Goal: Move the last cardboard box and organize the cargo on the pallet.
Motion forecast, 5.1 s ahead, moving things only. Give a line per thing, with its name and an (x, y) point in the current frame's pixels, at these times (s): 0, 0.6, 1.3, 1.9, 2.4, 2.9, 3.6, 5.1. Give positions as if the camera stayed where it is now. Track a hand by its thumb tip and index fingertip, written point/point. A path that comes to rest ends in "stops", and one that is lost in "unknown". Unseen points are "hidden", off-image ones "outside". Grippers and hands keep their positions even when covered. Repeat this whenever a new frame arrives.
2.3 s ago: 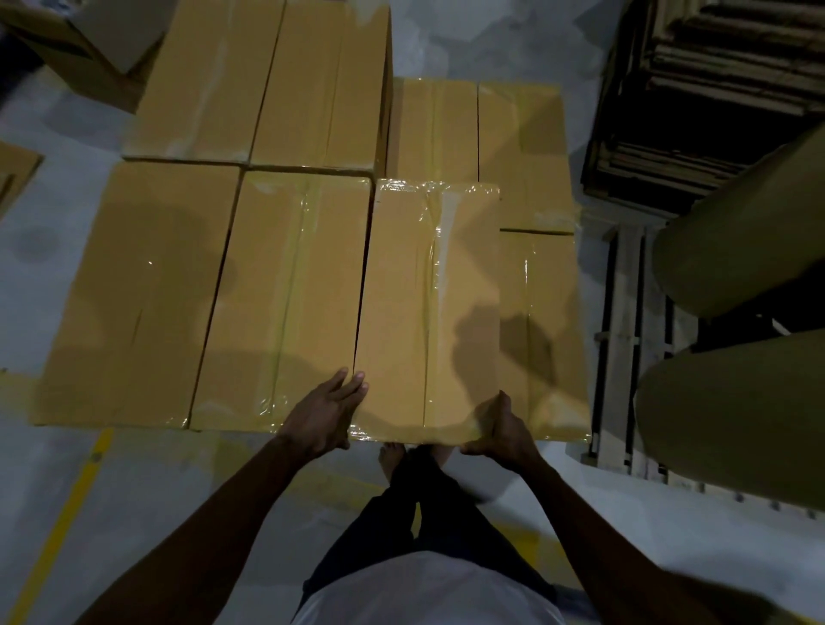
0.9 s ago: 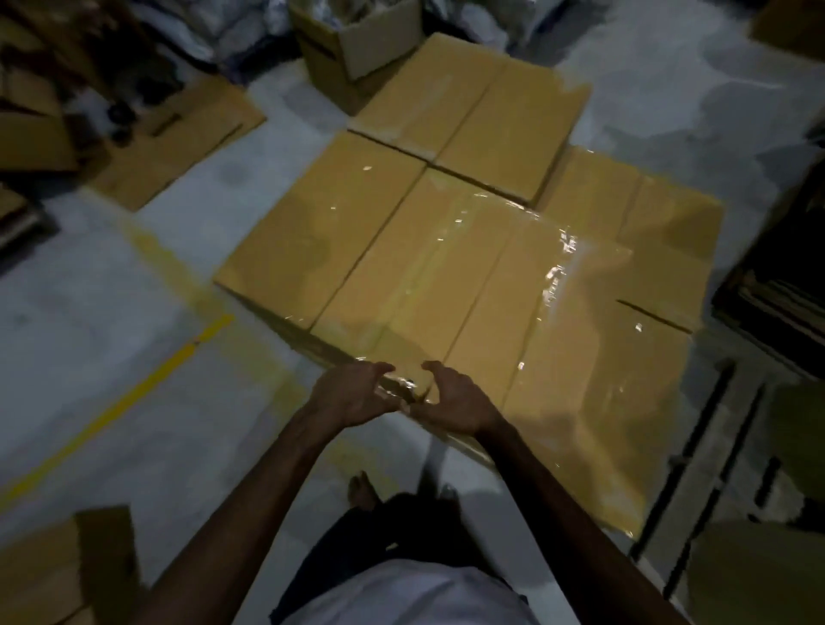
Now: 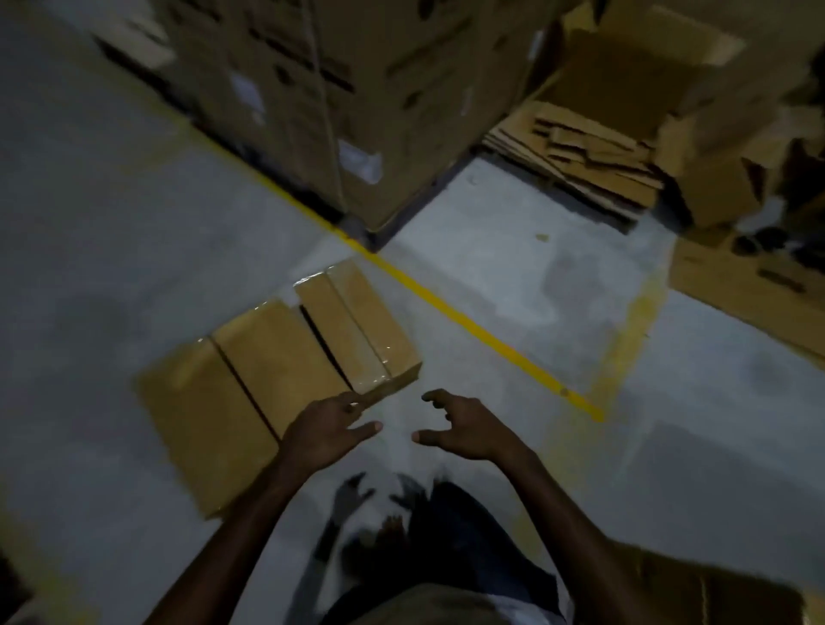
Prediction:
cardboard box with clear tape and pale patches: (358, 326) (358, 326) hidden hidden (420, 205) (597, 212) outside outside
left hand: (389, 425)/(368, 400) (336, 323)/(331, 333) unknown
right hand: (411, 435)/(424, 395) (353, 296)/(360, 294) unknown

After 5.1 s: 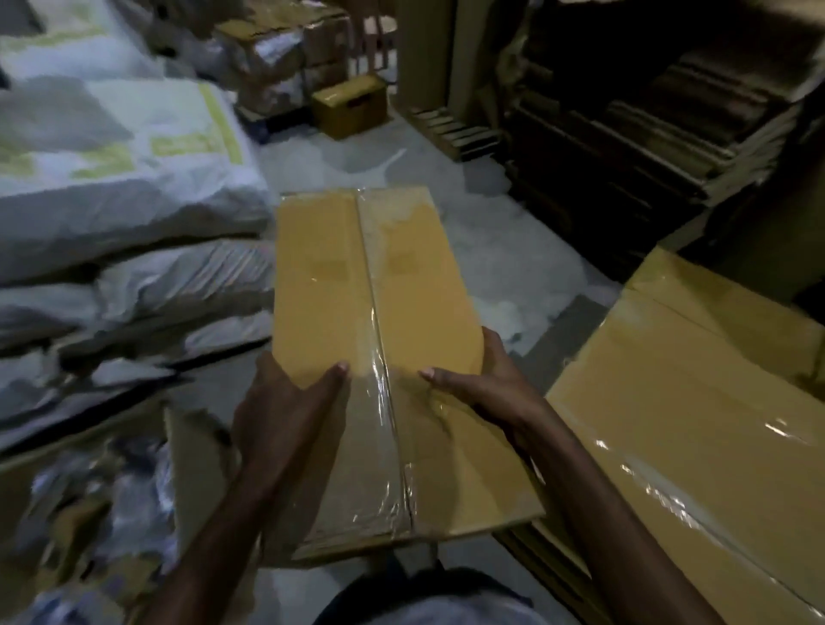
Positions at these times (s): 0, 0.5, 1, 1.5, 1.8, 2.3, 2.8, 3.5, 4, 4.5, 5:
cardboard box with clear tape and pale patches: (384, 367) (453, 236) (535, 187) (635, 206) (678, 234) (717, 284) (720, 324) (715, 353) stops
left hand: (346, 354)/(290, 351) (439, 181)/(401, 180) (534, 111)/(510, 108) (645, 102)/(642, 100) (706, 124)/(703, 125) (748, 183)/(771, 180) (729, 234)/(773, 247) (710, 266)/(747, 278) (663, 241)/(723, 266) (656, 251)/(729, 258) (655, 246)/(727, 262)
right hand: (422, 370)/(463, 322) (476, 199)/(520, 201) (559, 128)/(598, 147) (648, 105)/(685, 151) (696, 150)/(714, 173) (754, 231)/(750, 244) (759, 276)/(745, 290) (757, 295)/(722, 320) (665, 261)/(696, 302) (627, 284)/(680, 313) (618, 285)/(674, 317)

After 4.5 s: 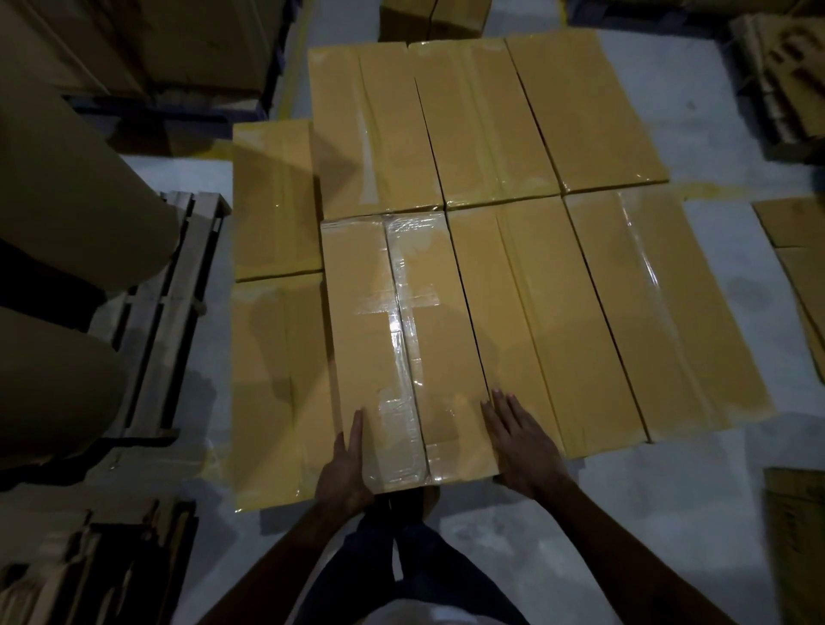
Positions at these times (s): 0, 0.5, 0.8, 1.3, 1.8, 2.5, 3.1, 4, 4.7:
cardboard box with clear tape and pale patches: (404, 345) (402, 342) (400, 343) (399, 343) (358, 331) (358, 331) (358, 331) hidden hidden
left hand: (379, 497)/(358, 407) (377, 505)/(357, 405) (393, 500)/(357, 400) (400, 469)/(373, 401) (533, 448)/(520, 413) (653, 463)/(652, 397) (795, 350)/(729, 343) (813, 39)/(787, 43) outside
right hand: (487, 478)/(492, 397) (494, 487)/(494, 399) (502, 474)/(492, 394) (510, 464)/(491, 393) (598, 454)/(613, 390) (756, 380)/(735, 395) (788, 303)/(764, 317) (815, 30)/(795, 40) outside

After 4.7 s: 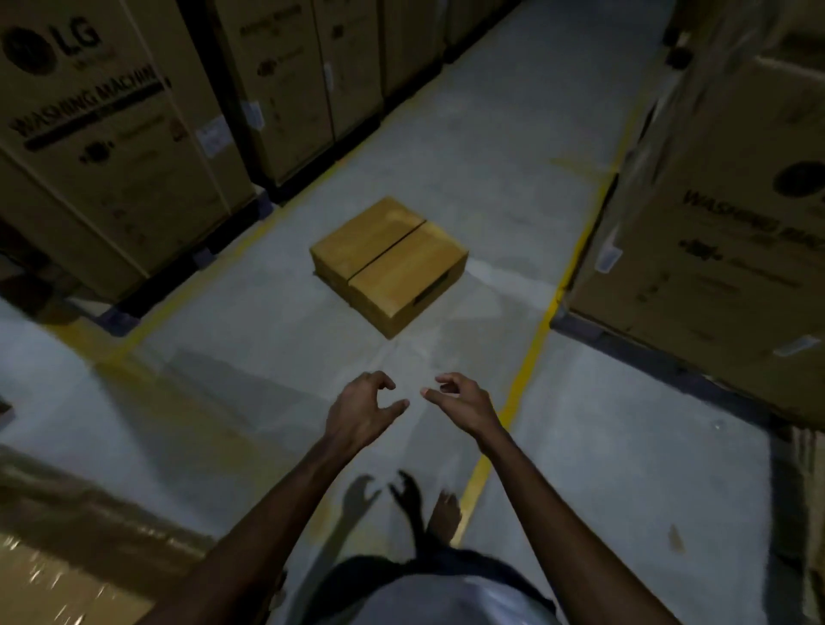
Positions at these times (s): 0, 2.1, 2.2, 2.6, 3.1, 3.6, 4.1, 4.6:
cardboard box with yellow tape seam: (410, 271) hidden hidden hidden (449, 233) (440, 138) (273, 164) (144, 235)

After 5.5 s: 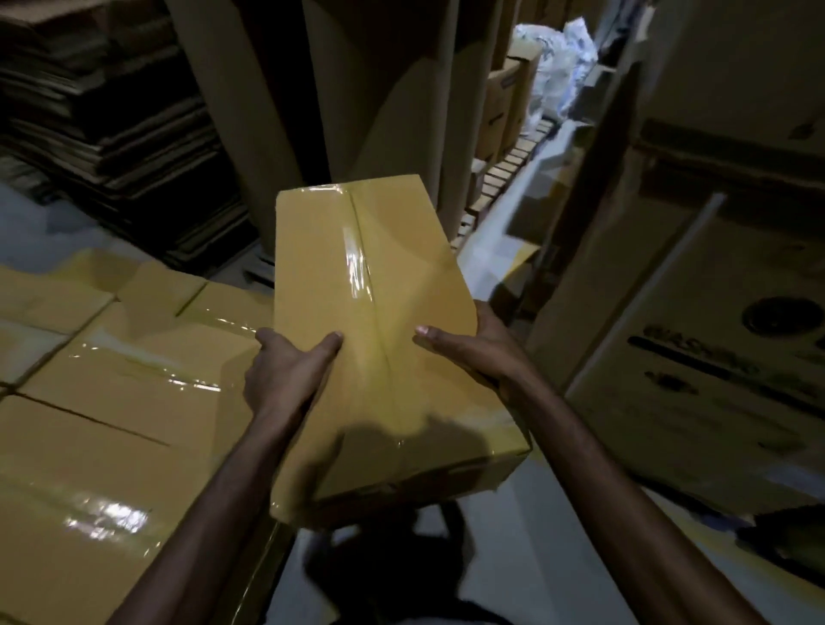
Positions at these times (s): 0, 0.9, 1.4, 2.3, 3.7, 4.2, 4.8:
cardboard box with yellow tape seam: (380, 341) (246, 225) (251, 254) (243, 280) (244, 279) (244, 279) hidden
left hand: (338, 325)/(278, 334) (243, 242)/(202, 275) (252, 268)/(213, 297) (259, 310)/(222, 325) (267, 291)/(220, 317) (215, 407)/(178, 472) outside
right hand: (418, 326)/(455, 300) (253, 190)/(264, 171) (273, 233)/(277, 225) (281, 263)/(277, 257) (279, 276)/(256, 269) (241, 404)/(185, 409) outside

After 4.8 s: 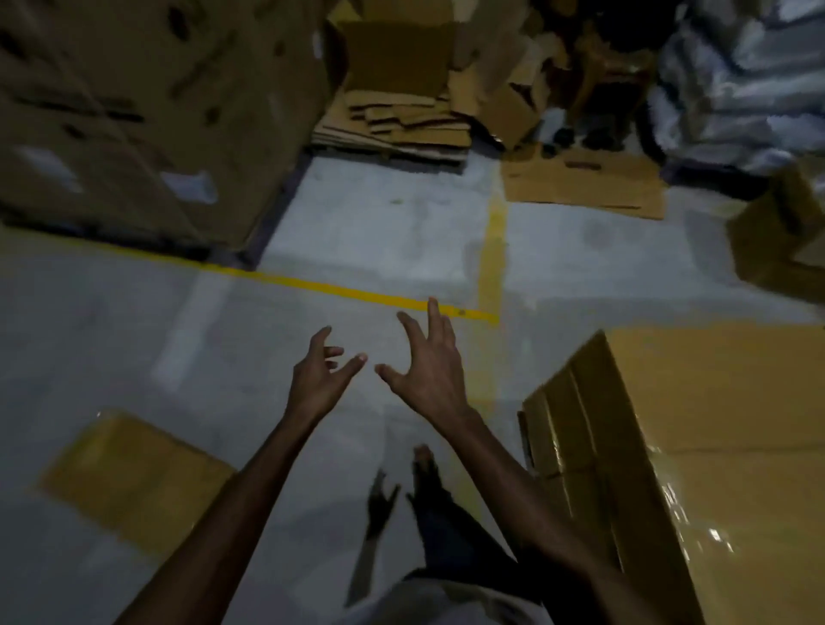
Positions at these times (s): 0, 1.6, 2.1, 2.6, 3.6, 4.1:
plain taped brown cardboard box: (135, 479) hidden hidden outside (294, 62) (487, 54)

